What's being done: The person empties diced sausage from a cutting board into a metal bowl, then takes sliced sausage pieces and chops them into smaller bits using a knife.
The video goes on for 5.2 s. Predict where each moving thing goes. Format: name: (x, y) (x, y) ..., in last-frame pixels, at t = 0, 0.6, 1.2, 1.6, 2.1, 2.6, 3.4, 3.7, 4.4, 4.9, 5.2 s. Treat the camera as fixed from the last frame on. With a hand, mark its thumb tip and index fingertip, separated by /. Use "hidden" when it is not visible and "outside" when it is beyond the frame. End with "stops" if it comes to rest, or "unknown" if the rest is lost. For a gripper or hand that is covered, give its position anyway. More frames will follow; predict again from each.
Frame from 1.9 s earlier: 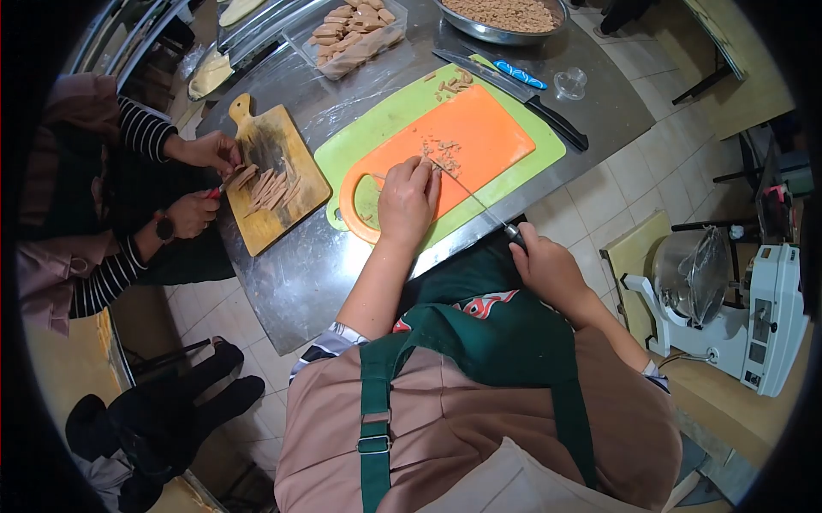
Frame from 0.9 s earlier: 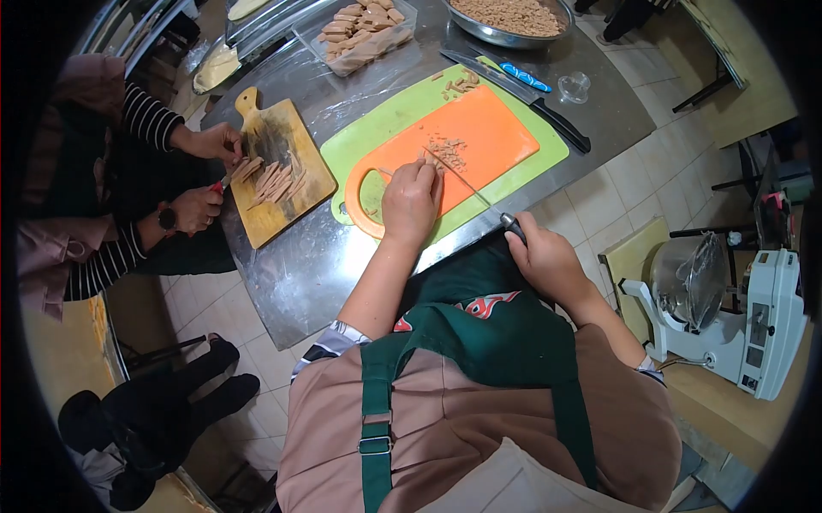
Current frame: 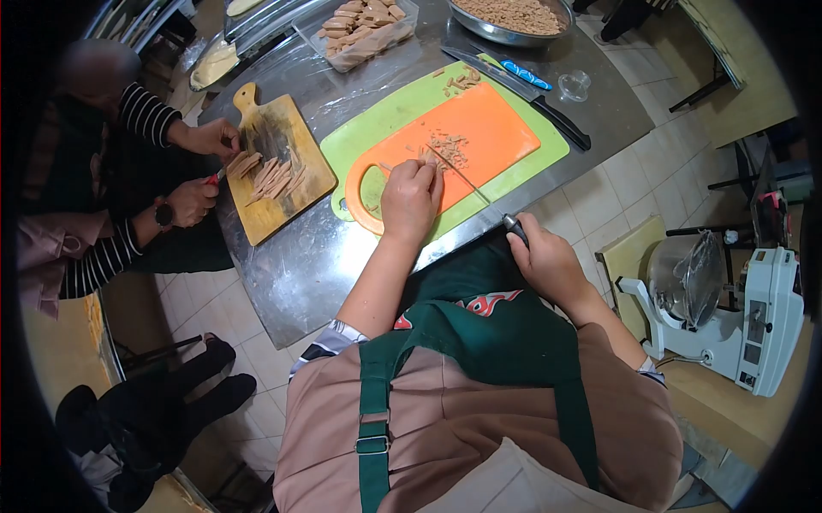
long knife with black handle: (479, 195) (457, 182) (465, 190) (465, 192) (466, 194) (471, 197) (468, 200) (470, 188) (473, 203) (462, 199) (457, 196)
right hand: (511, 240)/(521, 227) (487, 221)/(499, 214) (497, 227)/(509, 215) (495, 232)/(506, 221) (501, 232)/(512, 219) (506, 238)/(517, 225) (498, 240)/(509, 231) (503, 231)/(514, 219) (505, 241)/(516, 230) (495, 238)/(506, 226) (488, 236)/(498, 225)

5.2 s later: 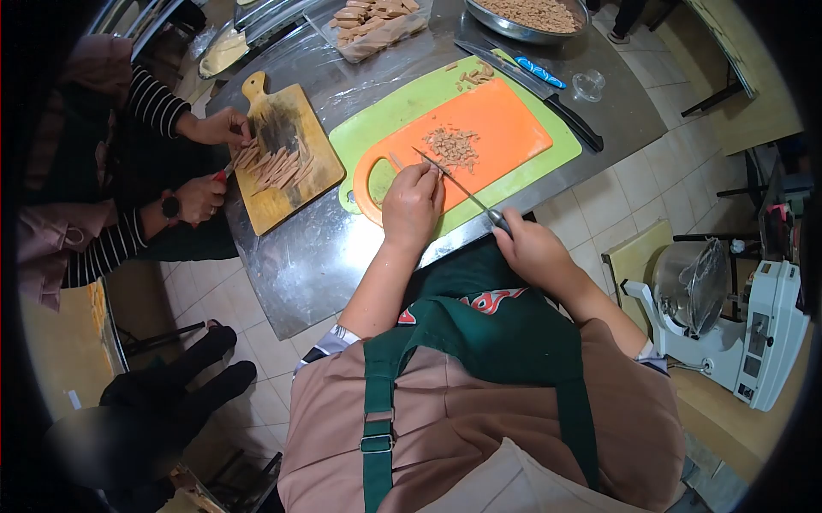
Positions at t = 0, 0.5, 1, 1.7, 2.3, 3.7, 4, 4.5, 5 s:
long knife with black handle: (466, 192) (477, 190) (476, 195) (474, 199) (481, 188) (487, 193) (465, 180) (482, 196) (477, 192)
right hand: (496, 235)/(507, 224) (510, 234)/(524, 223) (513, 240)/(523, 228) (505, 240)/(516, 230) (512, 231)/(524, 219) (519, 239)/(530, 228) (495, 223)/(507, 213) (515, 239)/(528, 229) (510, 235)/(522, 223)

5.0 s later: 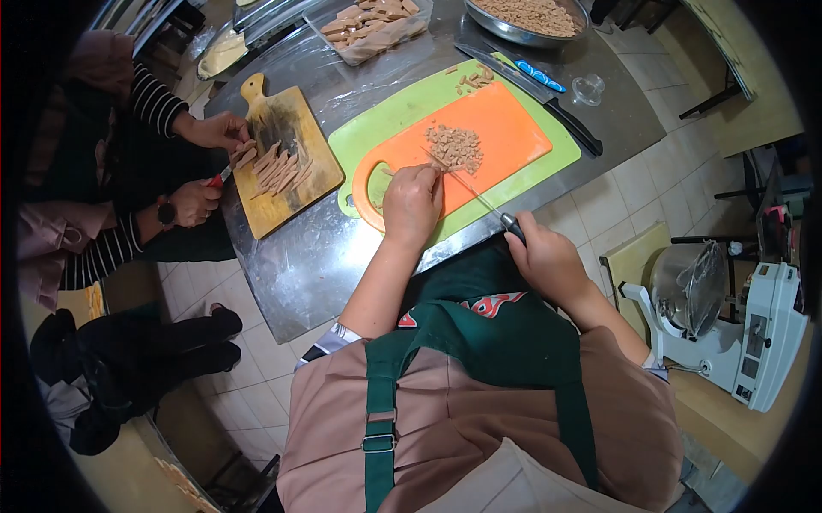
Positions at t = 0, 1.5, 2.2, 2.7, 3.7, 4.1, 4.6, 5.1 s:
bunch of sausage strips: (437, 168) (434, 171) (433, 172) (432, 173) (427, 175) (425, 177) (423, 180) (417, 189)
left hand: (440, 178)/(436, 176) (439, 177)/(433, 177) (433, 180)/(430, 179) (435, 179)/(429, 181) (430, 180)/(426, 181) (428, 181)/(424, 181) (427, 183)/(423, 184) (420, 174)/(417, 172)

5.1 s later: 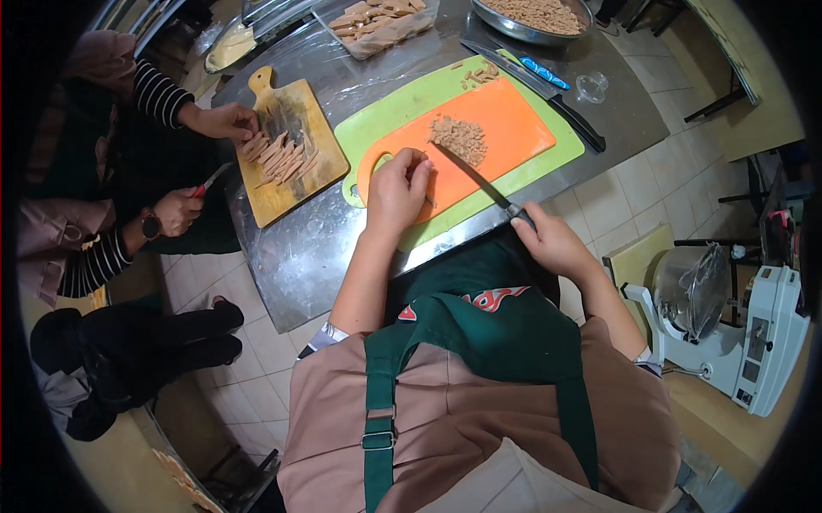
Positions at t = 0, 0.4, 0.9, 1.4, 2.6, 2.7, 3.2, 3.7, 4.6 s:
long knife with black handle: (485, 186) (488, 178) (497, 175) (465, 177) (479, 179) (475, 174) (489, 189) (496, 193) (486, 186)
bunch of sausage strips: (421, 180) (412, 187) (414, 186) (424, 178) (444, 151) (444, 150) (448, 149) (448, 151) (442, 154)
left hand: (424, 165)/(421, 163) (391, 186)/(388, 161) (415, 194)/(407, 172) (435, 190)/(421, 173) (451, 158)/(444, 158) (450, 158)/(444, 159) (449, 157)/(441, 161) stops
right hand: (516, 225)/(523, 218) (521, 214)/(528, 208) (531, 213)/(537, 204) (497, 212)/(510, 206) (510, 223)/(523, 214) (505, 220)/(518, 211) (520, 233)/(532, 222) (524, 236)/(536, 225) (518, 230)/(530, 220)

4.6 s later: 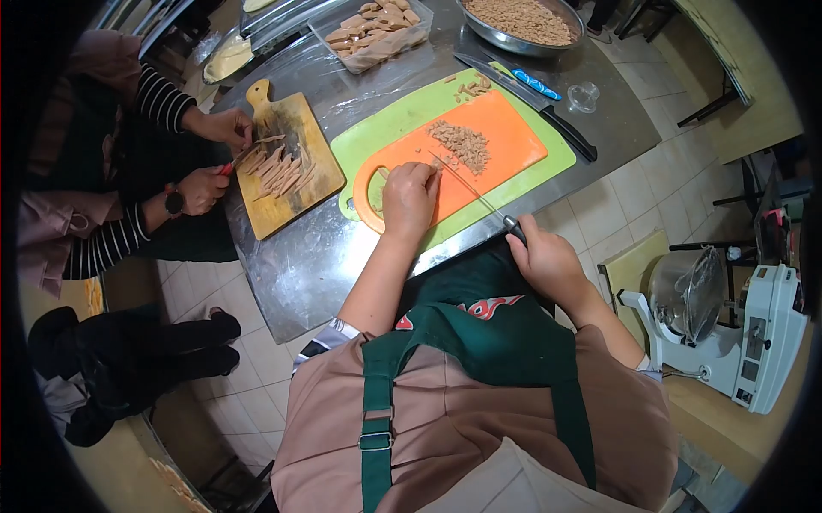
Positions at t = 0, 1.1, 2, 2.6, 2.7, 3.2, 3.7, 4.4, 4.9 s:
long knife with black handle: (479, 198) (458, 184) (481, 204) (473, 203) (483, 209) (458, 197) (465, 199) (463, 194) (469, 202)
right hand: (511, 240)/(523, 230) (487, 222)/(500, 214) (511, 244)/(523, 236) (505, 243)/(516, 233) (515, 249)/(526, 238) (491, 235)/(502, 225) (496, 236)/(509, 225) (495, 234)/(508, 224) (500, 239)/(513, 228)

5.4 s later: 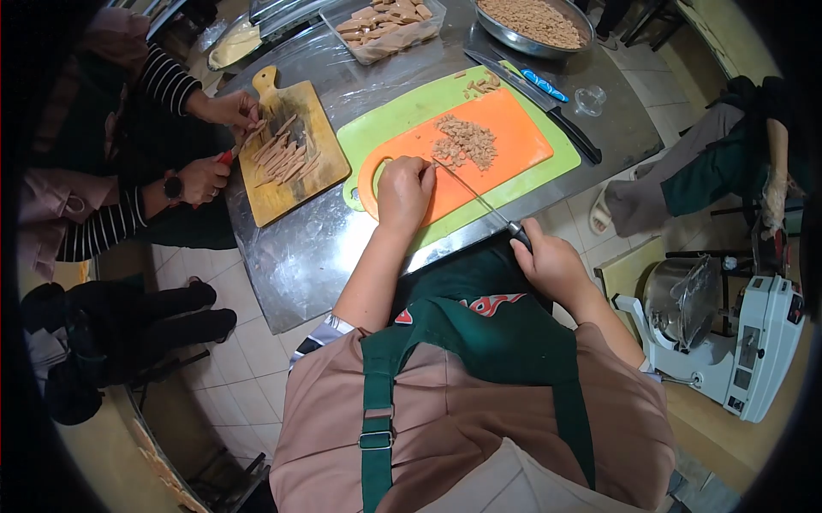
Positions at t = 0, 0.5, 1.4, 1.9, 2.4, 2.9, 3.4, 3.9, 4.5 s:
long knife with black handle: (483, 201) (482, 203) (477, 205) (475, 178) (471, 170) (483, 168) (502, 153) (561, 133) (572, 144)
left hand: (432, 170)/(426, 170) (431, 172)/(424, 174) (429, 172)/(422, 176) (414, 169)/(411, 166) (391, 189)/(380, 174) (397, 181)/(390, 172) (392, 173)/(400, 163) (439, 129)/(444, 112) (471, 97)/(500, 79)
right hand: (515, 245)/(527, 236) (512, 246)/(524, 236) (509, 247)/(520, 238) (503, 218)/(504, 219) (499, 207)/(507, 206) (514, 206)/(521, 206) (533, 192)/(536, 185) (575, 165)/(583, 157) (584, 177)/(590, 168)

